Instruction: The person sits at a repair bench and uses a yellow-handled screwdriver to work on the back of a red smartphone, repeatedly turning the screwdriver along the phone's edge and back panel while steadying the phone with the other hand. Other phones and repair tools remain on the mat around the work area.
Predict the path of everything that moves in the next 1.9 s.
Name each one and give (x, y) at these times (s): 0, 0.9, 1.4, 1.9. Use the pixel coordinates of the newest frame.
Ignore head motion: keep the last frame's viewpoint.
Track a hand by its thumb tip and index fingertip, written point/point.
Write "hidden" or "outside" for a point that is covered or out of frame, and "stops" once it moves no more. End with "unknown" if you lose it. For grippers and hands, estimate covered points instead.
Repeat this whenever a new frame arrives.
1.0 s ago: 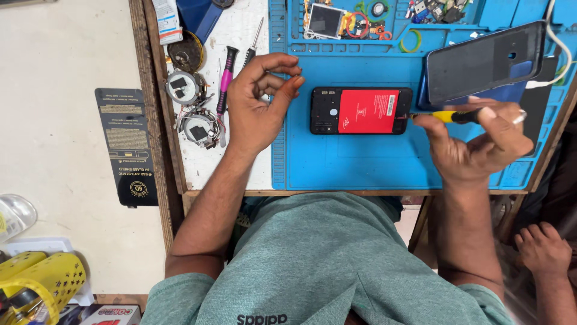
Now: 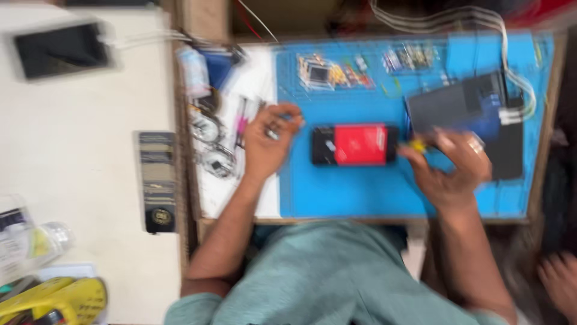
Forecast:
yellow and black screwdriver: (427, 144) (423, 127) (428, 127) (414, 125)
left hand: (298, 121)/(295, 109) (307, 114)/(305, 103) (309, 114)/(307, 103) (312, 117)/(309, 103)
right hand: (401, 149)/(440, 134) (407, 137)/(448, 121) (408, 132)/(451, 121) (401, 131)/(432, 113)

